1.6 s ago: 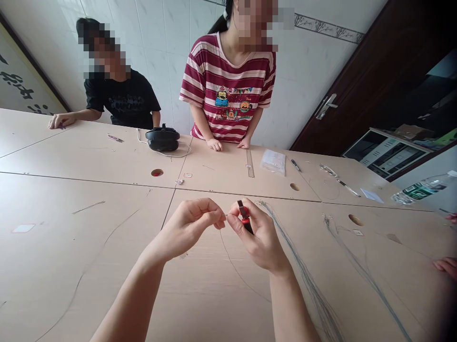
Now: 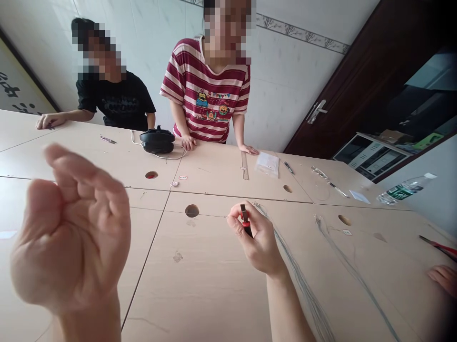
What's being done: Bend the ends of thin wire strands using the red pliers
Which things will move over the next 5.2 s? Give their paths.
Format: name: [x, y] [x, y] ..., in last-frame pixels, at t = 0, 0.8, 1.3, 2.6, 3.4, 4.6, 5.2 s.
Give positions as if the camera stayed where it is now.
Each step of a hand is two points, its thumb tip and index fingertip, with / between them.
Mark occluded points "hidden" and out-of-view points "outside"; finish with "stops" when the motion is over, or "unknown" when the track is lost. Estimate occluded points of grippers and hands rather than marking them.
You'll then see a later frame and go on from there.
red-handled pliers: [246, 221] [258, 221] [268, 216] [250, 218] [247, 220] [245, 219] [233, 216]
thin wire strand: [204, 215] [224, 216] [242, 210] [215, 212] [218, 223] [218, 224] [198, 228]
right hand: [232, 218]/[236, 226] [242, 215]/[246, 226] [251, 212]/[253, 222] [236, 214]/[239, 224] [233, 216]/[237, 227] [230, 216]/[234, 227] [237, 220]/[231, 216]

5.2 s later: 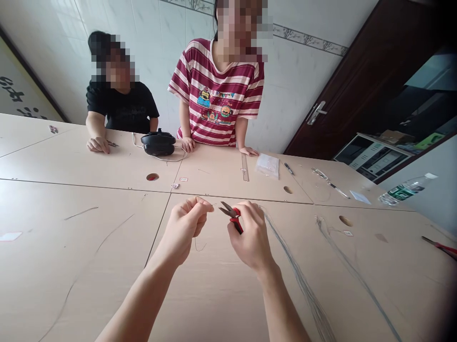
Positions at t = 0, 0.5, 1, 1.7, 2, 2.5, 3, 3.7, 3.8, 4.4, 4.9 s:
thin wire strand: [199, 229] [200, 233] [201, 235] [202, 236] [204, 234] [217, 213] [217, 215] [219, 218] stops
left hand: [209, 206]/[205, 214] [213, 208]/[208, 217] [214, 210]/[211, 218] [214, 211]/[211, 219] [215, 210]/[211, 219] [218, 210]/[216, 220] [214, 218]/[222, 221] [214, 222]/[224, 222] [215, 223]/[226, 221] [217, 226]/[229, 228] [213, 221]/[219, 232]
right hand: [237, 221]/[231, 217] [231, 221]/[225, 220] [228, 218]/[225, 224] [229, 219]/[226, 224] [228, 219]/[226, 226] [226, 220]/[231, 230] [228, 221]/[231, 230] [230, 221]/[234, 230] [231, 221]/[235, 230] [234, 222]/[240, 232] [228, 220]/[238, 233]

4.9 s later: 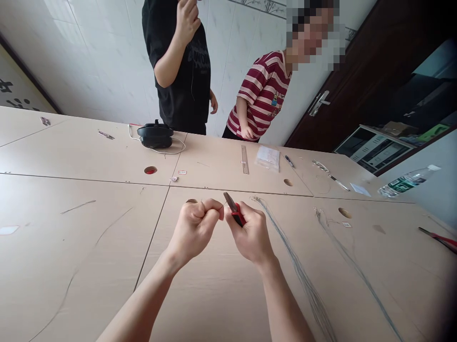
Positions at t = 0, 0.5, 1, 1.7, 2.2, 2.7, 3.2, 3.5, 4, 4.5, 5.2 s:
red-handled pliers: [235, 210] [237, 210] [238, 209] [238, 209] [239, 208] [236, 210] [233, 212] [232, 212] [249, 207] [244, 211] [238, 213]
thin wire strand: [220, 212] [221, 212] [221, 212] [222, 212] [222, 211] [220, 203] [221, 205] [221, 206] [219, 211] [224, 220] [223, 221]
left hand: [211, 214]/[217, 225] [212, 214]/[219, 225] [211, 215]/[219, 226] [211, 215]/[219, 226] [213, 215]/[220, 225] [218, 205]/[222, 208] [222, 204]/[222, 209] [222, 203]/[222, 211] [217, 209]/[216, 219] [220, 220]/[214, 233] [220, 221]/[213, 235]
right hand: [227, 213]/[236, 225] [229, 212]/[235, 225] [231, 212]/[235, 223] [231, 212]/[235, 224] [231, 211]/[235, 223] [229, 211]/[237, 223] [228, 215]/[235, 224] [227, 214]/[234, 224] [234, 208]/[231, 205] [230, 213]/[230, 221] [224, 218]/[230, 227]

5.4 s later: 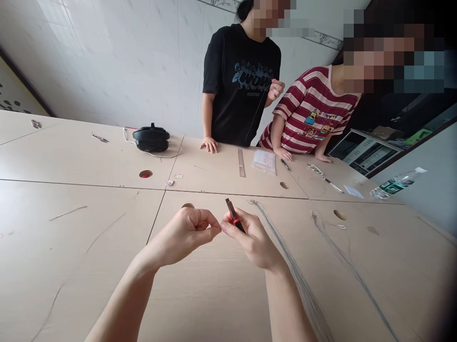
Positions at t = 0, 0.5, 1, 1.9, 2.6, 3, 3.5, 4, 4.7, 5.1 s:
thin wire strand: [221, 227] [219, 228] [221, 221] [220, 220] [220, 222] [219, 221] [216, 220] [211, 219] [216, 219] [216, 221]
left hand: [217, 228]/[209, 242] [215, 226]/[212, 238] [216, 220]/[218, 222] [217, 217]/[214, 226] [217, 220]/[217, 225] [218, 219]/[216, 226] [210, 212]/[217, 218] [208, 204]/[212, 204] [214, 217]/[215, 226] [216, 218]/[213, 229]

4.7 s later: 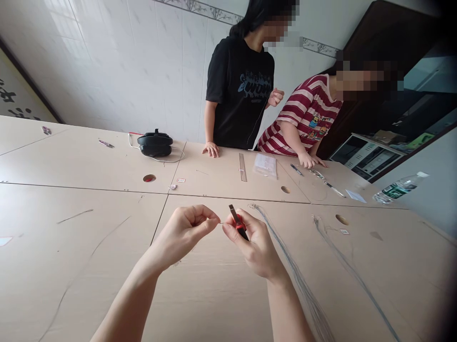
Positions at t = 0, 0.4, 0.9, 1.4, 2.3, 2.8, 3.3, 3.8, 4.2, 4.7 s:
red-handled pliers: [239, 223] [238, 223] [258, 215] [242, 223] [259, 215] [250, 218] [247, 218] stops
thin wire strand: [218, 222] [218, 224] [208, 218] [222, 217] [216, 208] [229, 216] stops
left hand: [217, 220]/[217, 229] [219, 221]/[215, 232] [211, 212]/[209, 221] [217, 217]/[218, 226] [215, 208]/[214, 219] [227, 215]/[225, 228] [226, 214]/[225, 226] [225, 216]/[228, 225] [225, 216]/[227, 226] [225, 217]/[223, 229]
right hand: [224, 224]/[233, 234] [223, 224]/[231, 234] [245, 209]/[247, 219] [229, 217]/[230, 229] [244, 209]/[242, 216] [232, 217]/[234, 227] [231, 219]/[234, 228] stops

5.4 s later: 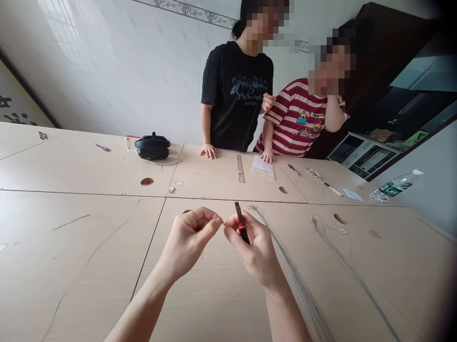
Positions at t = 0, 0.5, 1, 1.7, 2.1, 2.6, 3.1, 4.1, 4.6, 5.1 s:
thin wire strand: [222, 222] [222, 223] [222, 224] [222, 226] [222, 227] [223, 227] [223, 227] [212, 219] [208, 223] [212, 231]
left hand: [221, 218]/[217, 231] [220, 218]/[217, 231] [218, 221]/[216, 231] [220, 221]/[217, 233] [221, 222]/[217, 234] [222, 223]/[217, 235] [221, 222]/[217, 235] [188, 202]/[194, 200] unknown
right hand: [227, 227]/[229, 232] [227, 226]/[230, 235] [226, 226]/[229, 236] [224, 231]/[228, 238] [224, 232]/[230, 240] [224, 230]/[232, 241] [225, 228]/[232, 240] [235, 219]/[239, 230] [239, 219]/[242, 228] [230, 226]/[235, 236]

